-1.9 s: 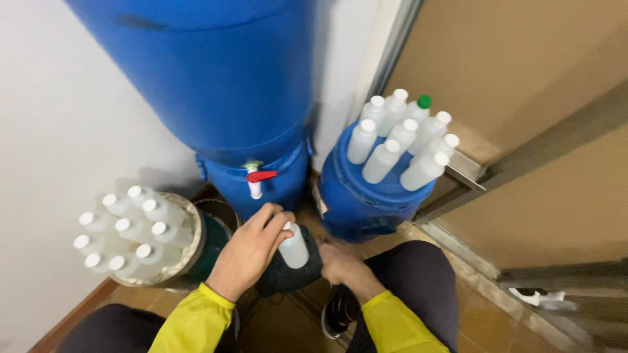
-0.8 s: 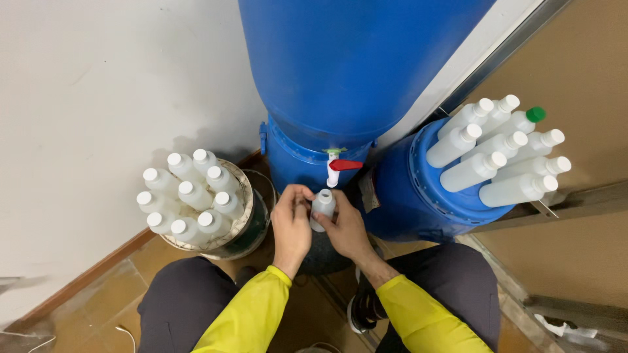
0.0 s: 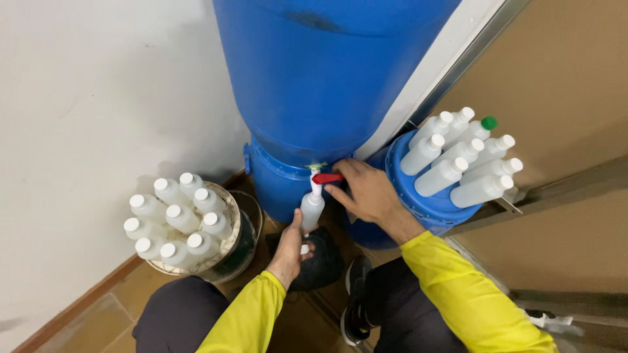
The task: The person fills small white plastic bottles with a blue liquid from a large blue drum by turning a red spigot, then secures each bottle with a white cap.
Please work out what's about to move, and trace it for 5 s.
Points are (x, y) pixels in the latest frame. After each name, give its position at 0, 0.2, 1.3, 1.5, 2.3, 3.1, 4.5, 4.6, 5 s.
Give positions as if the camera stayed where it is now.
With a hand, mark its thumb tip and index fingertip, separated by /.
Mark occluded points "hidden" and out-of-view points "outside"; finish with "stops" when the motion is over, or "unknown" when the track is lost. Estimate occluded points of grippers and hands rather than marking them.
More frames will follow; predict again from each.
red spigot handle: (327, 178) (323, 179) (320, 189) stops
right hand: (327, 180)/(339, 162) (323, 181)/(332, 179) (328, 309)/(344, 306) outside (297, 350)/(311, 336) stops

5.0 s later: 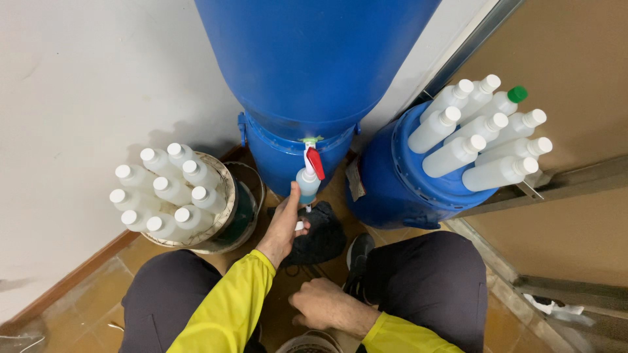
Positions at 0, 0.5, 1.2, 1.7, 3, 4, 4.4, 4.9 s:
red spigot handle: (315, 163) (315, 163) (315, 163) (315, 163) (324, 150) stops
small white plastic bottle: (307, 185) (308, 185) (307, 186) (310, 185) (312, 182) (304, 212) (304, 211) (305, 223)
white bottle cap: (299, 226) (301, 226) (301, 226) (302, 225) (304, 221) (291, 201) (301, 208) (291, 212)
left hand: (292, 181)/(312, 196) (292, 184)/(310, 196) (292, 188)/(308, 195) (296, 184)/(307, 195) (296, 183)/(303, 192) (304, 197)/(308, 188) (292, 212)/(315, 197) (306, 214)/(287, 211)
right hand: (294, 322)/(304, 308) (294, 323)/(304, 309) (293, 321)/(301, 306) (320, 194)/(330, 180) (333, 154)/(325, 143) (290, 230)/(290, 211) (288, 227)/(293, 208) (289, 236)/(296, 202)

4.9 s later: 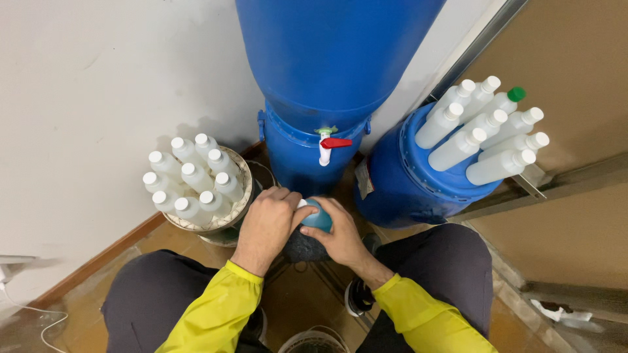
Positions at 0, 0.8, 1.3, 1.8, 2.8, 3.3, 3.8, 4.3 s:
small white plastic bottle: (315, 218) (308, 223) (351, 196) (476, 181) (469, 170) stops
small white plastic bottle: (496, 167) (496, 167) (496, 167) (496, 167) (497, 166) (406, 193) (328, 234) (311, 224)
white bottle cap: (302, 204) (299, 213) (354, 184) (499, 176) (496, 159) stops
white bottle cap: (527, 157) (527, 157) (527, 157) (527, 157) (517, 155) (405, 183) (313, 208) (309, 214)
left hand: (316, 208)/(299, 205) (306, 217)/(299, 212) (308, 218)/(313, 204) (311, 241)/(315, 227) (300, 243)/(304, 232) (323, 225)/(328, 212) (315, 208)/(320, 201) (312, 197)/(322, 189)
right hand: (299, 229)/(307, 198) (291, 236)/(296, 205) (335, 212)/(349, 181) (461, 180)/(495, 168) (505, 155)/(519, 151) (398, 188)/(415, 171) (303, 237)/(305, 233) (296, 237)/(308, 218)

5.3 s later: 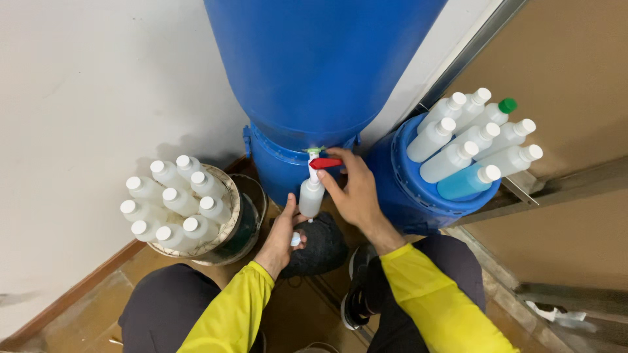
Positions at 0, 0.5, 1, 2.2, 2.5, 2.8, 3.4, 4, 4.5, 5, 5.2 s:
left hand: (291, 192)/(307, 208) (315, 196)/(307, 207) (312, 196)/(301, 207) (287, 194)/(305, 201) stops
right hand: (321, 166)/(333, 145) (312, 175)/(333, 179) (318, 188)/(336, 203) (300, 329)/(304, 311) stops

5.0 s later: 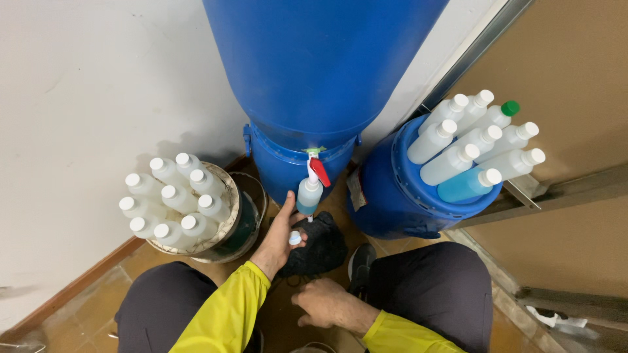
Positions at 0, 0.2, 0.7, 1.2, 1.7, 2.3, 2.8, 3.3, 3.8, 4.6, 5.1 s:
red spigot handle: (320, 172) (320, 172) (320, 172) (320, 172) (320, 172) (320, 172) (320, 172) (323, 170) (325, 169) (328, 161) (328, 161)
small white plastic bottle: (309, 196) (309, 196) (309, 196) (309, 196) (308, 195) (309, 195) (311, 195) (311, 195) (312, 195) (313, 193) (306, 224)
white bottle cap: (294, 237) (294, 237) (294, 237) (294, 236) (294, 237) (295, 236) (297, 236) (298, 236) (299, 235) (303, 239) (300, 223)
left hand: (289, 191)/(310, 202) (289, 191)/(311, 206) (289, 191)/(309, 201) (288, 191)/(309, 202) (289, 191)/(307, 201) (293, 189)/(298, 202) (295, 187)/(304, 205) (296, 188)/(305, 205) (296, 188)/(306, 205) (308, 230)/(308, 205) (316, 223)/(315, 195)
right hand: (299, 325)/(305, 308) (300, 325)/(305, 308) (299, 325)/(304, 309) (300, 321)/(301, 303) (301, 316)/(298, 297) (324, 238)/(324, 225) (327, 194)/(333, 166) (322, 187)/(327, 165) (326, 183)/(328, 160) (300, 210)/(308, 185) (294, 244)/(292, 223)

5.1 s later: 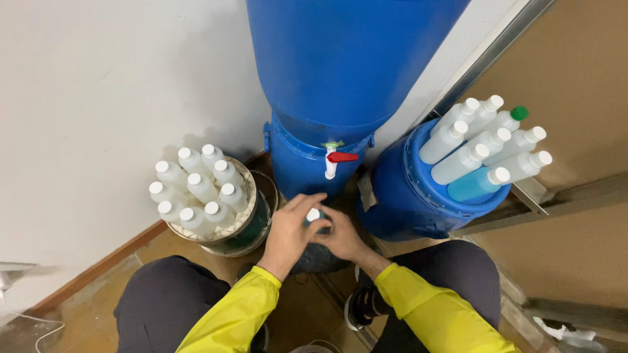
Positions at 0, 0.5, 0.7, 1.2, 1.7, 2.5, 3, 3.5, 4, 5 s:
small white plastic bottle: (316, 221) (324, 241) (319, 244) (326, 228) (354, 248) (515, 194) (510, 192) stops
small white plastic bottle: (517, 166) (517, 166) (517, 166) (517, 166) (517, 166) (517, 166) (517, 166) (582, 176) (359, 270) (323, 214)
white bottle cap: (313, 215) (325, 237) (315, 236) (327, 218) (350, 225) (540, 184) (531, 183) stops
white bottle cap: (544, 158) (544, 158) (544, 158) (544, 158) (544, 158) (544, 158) (544, 158) outside (347, 240) hidden
left hand: (326, 219)/(326, 192) (326, 237)/(346, 214) (320, 247)/(347, 220) (324, 224)/(327, 199) (340, 240)/(345, 221) (300, 264)/(301, 239) unknown
right hand: (303, 240)/(302, 220) (306, 252)/(311, 230) (305, 257)/(314, 232) (306, 242)/(316, 215) (333, 263)/(332, 227) (487, 192)/(519, 184) (517, 193)/(539, 174) (609, 176)/(603, 175) (320, 263)/(322, 252) (310, 220)/(319, 204)

